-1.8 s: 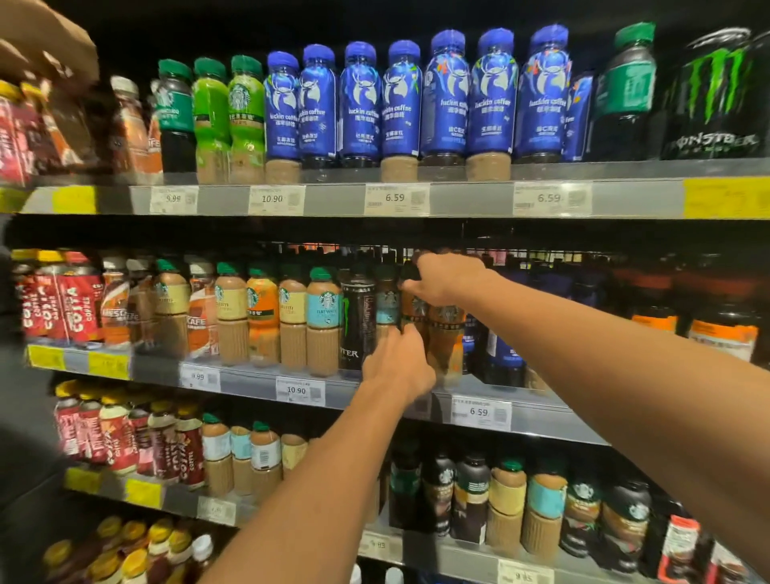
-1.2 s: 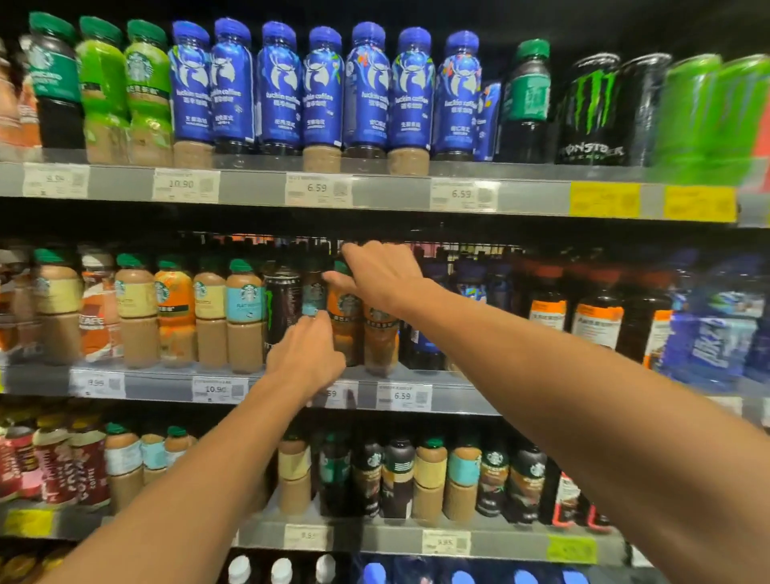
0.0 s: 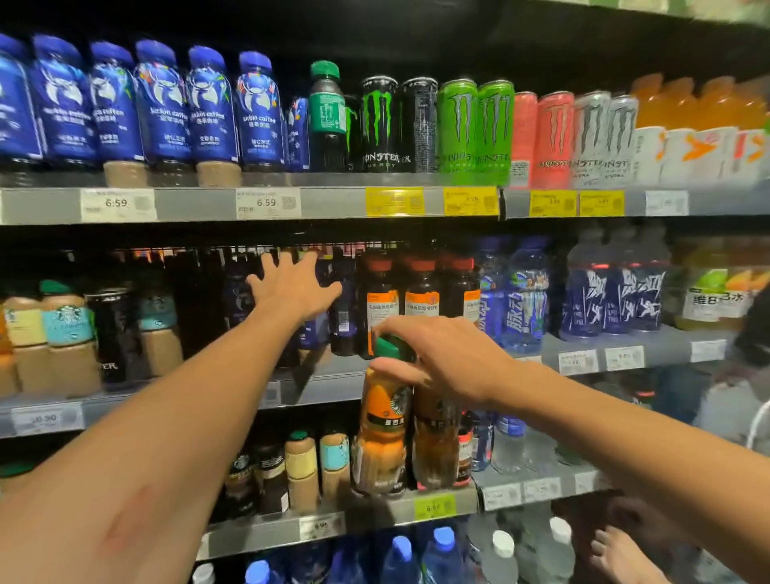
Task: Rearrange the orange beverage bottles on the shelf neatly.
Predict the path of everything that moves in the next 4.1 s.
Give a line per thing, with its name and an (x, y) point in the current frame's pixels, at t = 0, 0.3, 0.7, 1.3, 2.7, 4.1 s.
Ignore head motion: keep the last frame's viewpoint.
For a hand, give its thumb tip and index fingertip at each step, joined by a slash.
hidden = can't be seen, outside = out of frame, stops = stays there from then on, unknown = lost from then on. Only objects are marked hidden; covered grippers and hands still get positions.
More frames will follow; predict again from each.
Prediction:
pair of orange Starbucks bottles: (409, 421) (407, 385) (395, 354) (355, 317) (326, 304) (323, 327)
blue Luckin latte bottle with tan base: (313, 328) (312, 321) (314, 321) (281, 316) (271, 324) (268, 322)
blue Luckin coffee bottle with dark base: (241, 301) (241, 301) (241, 301) hidden (200, 305) (201, 315)
left hand: (342, 283)/(312, 256) (336, 279)/(299, 276) (324, 274)/(297, 286) (278, 266)/(253, 271) (278, 279)/(243, 285) (222, 317)/(184, 278)
right hand: (370, 360)/(383, 343) (374, 329)/(386, 316) (366, 297)/(376, 283) (325, 262)/(342, 249) (295, 258)/(317, 247) (247, 281)/(244, 269)

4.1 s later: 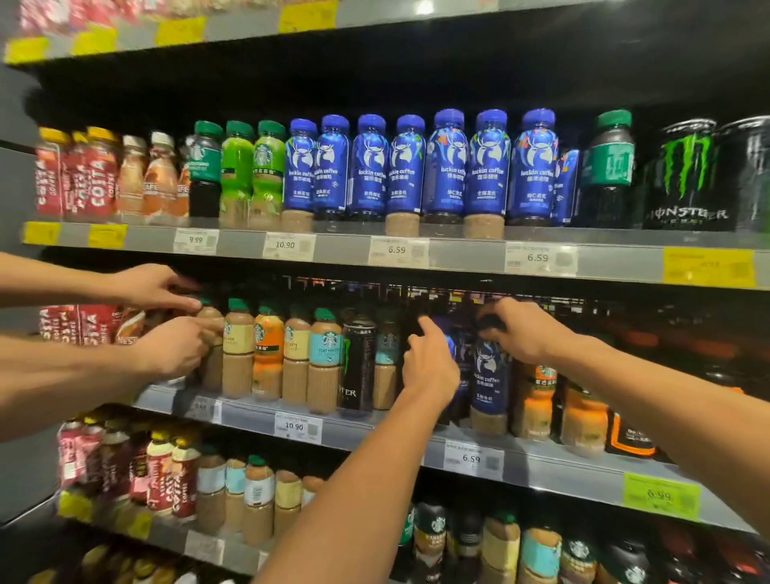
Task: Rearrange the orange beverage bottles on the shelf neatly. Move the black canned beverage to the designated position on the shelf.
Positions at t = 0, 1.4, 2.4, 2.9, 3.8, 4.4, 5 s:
blue Luckin latte bottle with tan base: (490, 376) (467, 377) stops
blue Luckin coffee bottle with dark base: (449, 361) hidden hidden (428, 368) stops
black Monster can: (356, 365) (427, 374) (641, 518) (686, 504) (655, 159) (604, 175) (600, 185)
dark Starbucks bottle with green label: (609, 169) (609, 169) (609, 169) (609, 169) (603, 174) (599, 83) (471, 443)
left hand: (453, 364)/(420, 318) (452, 349)/(437, 303) (626, 449)/(616, 435) (667, 429)/(633, 389) (613, 136)/(598, 121) (640, 3)/outside (524, 407)/(494, 363)
right hand: (483, 331)/(477, 317) (423, 376)/(443, 323) (668, 556)/(646, 451) (718, 497)/(686, 409) (650, 121)/(662, 93) (592, 138)/(618, 111) (595, 150)/(606, 170)

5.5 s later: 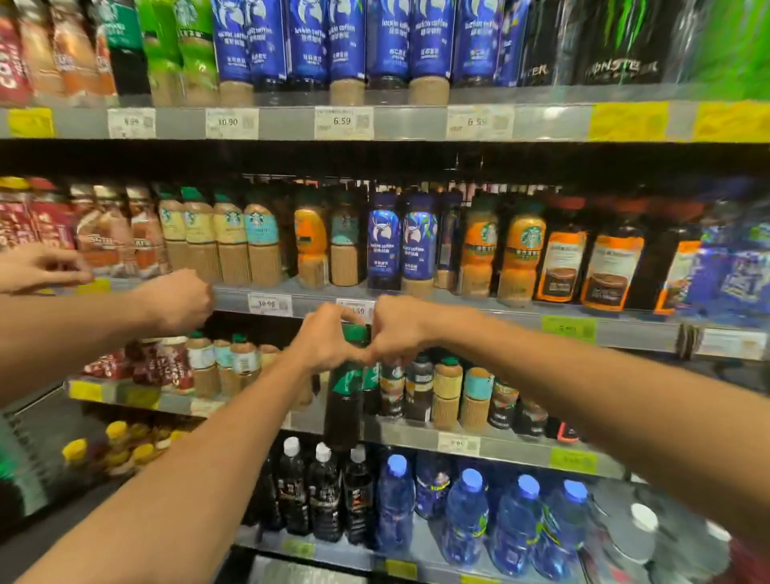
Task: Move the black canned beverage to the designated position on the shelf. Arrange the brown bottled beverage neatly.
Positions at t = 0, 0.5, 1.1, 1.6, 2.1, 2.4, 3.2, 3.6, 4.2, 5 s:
dark Starbucks bottle with green label: (346, 385) (349, 384) (351, 374) (333, 373) (336, 377) (341, 380) stops
Starbucks latte bottle with yellow label: (446, 393) (446, 393) (446, 393) (446, 393) (446, 393) (446, 393) (446, 393) (446, 393) (449, 392) (461, 426)
Starbucks latte bottle with teal label: (476, 396) (476, 396) (476, 396) (476, 396) (476, 396) (476, 396) hidden hidden (478, 404) (503, 430)
left hand: (370, 360)/(362, 330) (362, 348)/(355, 327) (335, 372)/(332, 342) (315, 353)/(315, 340) (313, 355)/(312, 340) (319, 354)/(316, 341) (329, 377)/(322, 332) (313, 399)/(306, 356) (344, 342)/(334, 322) (375, 310)/(328, 270)
right hand: (367, 359)/(380, 352) (328, 380)/(345, 342) (332, 375)/(349, 340) (324, 373)/(336, 336) (326, 361)/(344, 344) (332, 363)/(342, 352) (434, 380)/(436, 348) (437, 365)/(459, 363) (436, 365)/(451, 352) (441, 393)/(446, 362)

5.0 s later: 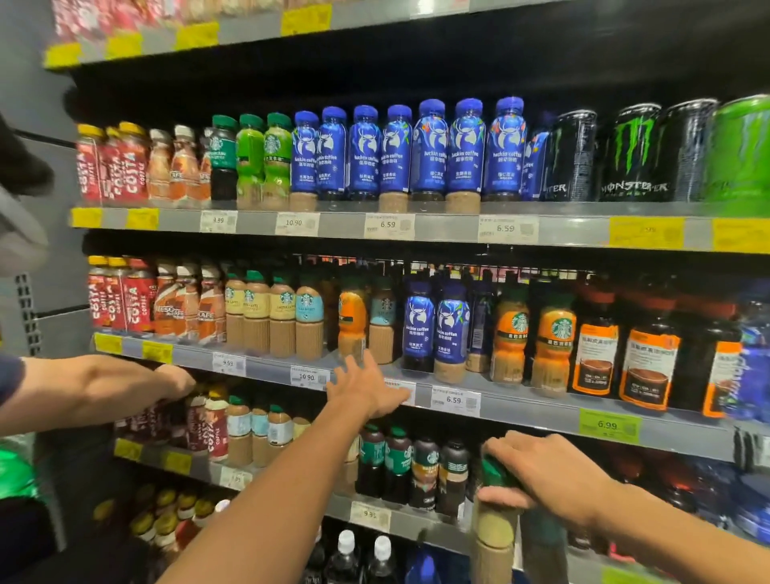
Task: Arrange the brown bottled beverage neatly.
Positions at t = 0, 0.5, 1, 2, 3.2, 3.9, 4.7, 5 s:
Starbucks latte bottle with yellow label: (494, 526) (384, 426) (342, 347) (345, 315) (274, 323) (297, 299) (301, 313) (306, 314)
Starbucks latte bottle with teal label: (541, 536) (421, 432) (369, 354) (370, 333) (332, 315) (348, 321) (352, 325) (355, 314)
left hand: (408, 391)/(365, 349) (362, 367)/(326, 340) (329, 322)/(313, 306) (357, 336)/(358, 332) (289, 324)/(269, 307) (318, 306)/(292, 288) (313, 309)/(282, 289) (329, 297)/(327, 293)
right hand: (473, 486)/(478, 451) (375, 385)/(393, 359) (336, 301)/(353, 286) (335, 265)/(355, 256) (290, 279)/(310, 266) (315, 288)/(329, 280) (317, 292)/(328, 280) (353, 281)/(346, 259)

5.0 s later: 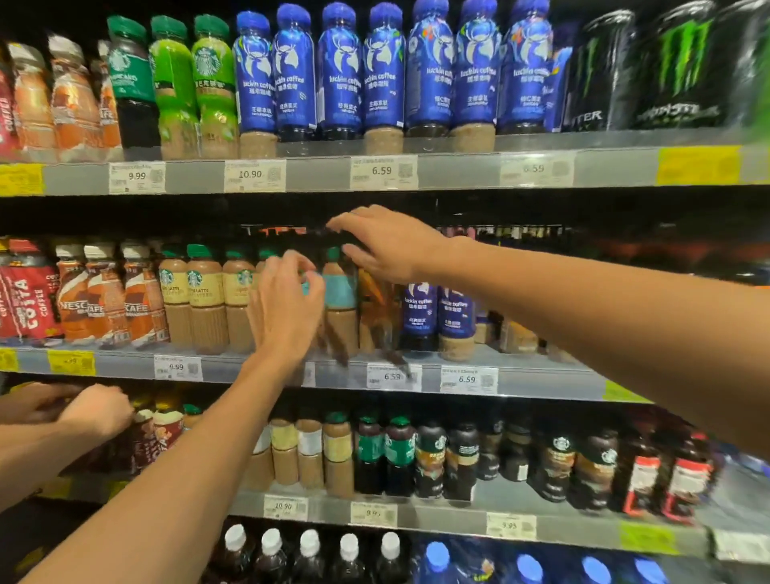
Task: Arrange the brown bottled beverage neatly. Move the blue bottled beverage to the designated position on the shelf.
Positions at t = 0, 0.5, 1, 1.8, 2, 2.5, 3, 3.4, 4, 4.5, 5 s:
blue Luckin latte bottle with tan base: (457, 311) (469, 305) (469, 302) (496, 303) stops
blue Luckin coffee bottle with dark base: (419, 306) (426, 308) (421, 300) (459, 299) stops
black Starbucks coffee bottle: (462, 460) (462, 460) (462, 460) (462, 460) (462, 460) (462, 460) (462, 460) (462, 460) (462, 460) (462, 460) (500, 461)
left hand: (313, 270)/(309, 266) (445, 265)/(442, 240) (447, 270)/(432, 243) (478, 255)/(465, 241) (482, 262)/(463, 245) (500, 286)/(467, 268) (589, 327)/(552, 287) (633, 396)/(608, 357) (510, 492)/(504, 459) (467, 482)/(450, 435) (450, 436)/(428, 410)
right hand: (343, 248)/(330, 220) (464, 271)/(455, 256) (458, 257)/(462, 234) (502, 257)/(499, 236) (520, 255)/(494, 238) (585, 319)/(554, 284) outside/(734, 322) (748, 486)/(701, 404) (610, 547)/(583, 475) (521, 488)/(517, 445) (493, 430)/(500, 413)

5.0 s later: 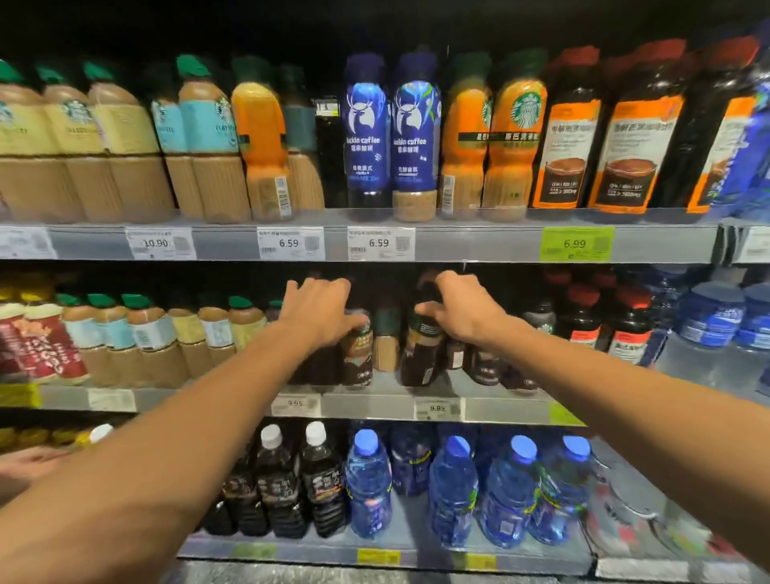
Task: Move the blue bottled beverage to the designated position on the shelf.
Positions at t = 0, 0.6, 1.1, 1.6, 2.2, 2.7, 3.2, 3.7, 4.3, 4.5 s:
dark Starbucks bottle with green label: (284, 341) (284, 341) (285, 341) (286, 342) (350, 355) (305, 352) stops
dark Starbucks bottle with green label: (319, 344) (319, 344) (322, 357) (341, 339) (370, 347) (280, 340) stops
black Starbucks coffee bottle: (422, 338) (470, 349) (444, 345) (404, 338) stops
black and brown Starbucks coffee bottle: (356, 346) (433, 350) hidden hidden (364, 343) stops
Starbucks latte bottle with yellow label: (248, 328) (248, 328) (248, 328) (248, 328) (248, 328) (248, 328) (250, 342) (301, 336) (221, 336) (214, 308)
Starbucks latte bottle with white label: (218, 335) (218, 335) (218, 335) (218, 335) (218, 335) (218, 335) (219, 343) (183, 331) (153, 409) (210, 382)
left hand: (366, 315)/(345, 290) (445, 303)/(431, 298) (335, 306)/(330, 285) (313, 305)/(292, 291) (367, 312)/(357, 301) (202, 319)/(198, 273) (221, 301)/(205, 291) (176, 289)/(159, 270) (149, 360)/(155, 332) (199, 345)/(201, 317)
right hand: (416, 307)/(427, 291) (457, 308)/(462, 290) (355, 328)/(362, 295) (351, 308)/(345, 287) (383, 313)/(379, 289) (229, 322)/(244, 286) (239, 305)/(246, 283) (293, 295)/(298, 291) (204, 299)/(214, 279) (202, 305)/(213, 287)

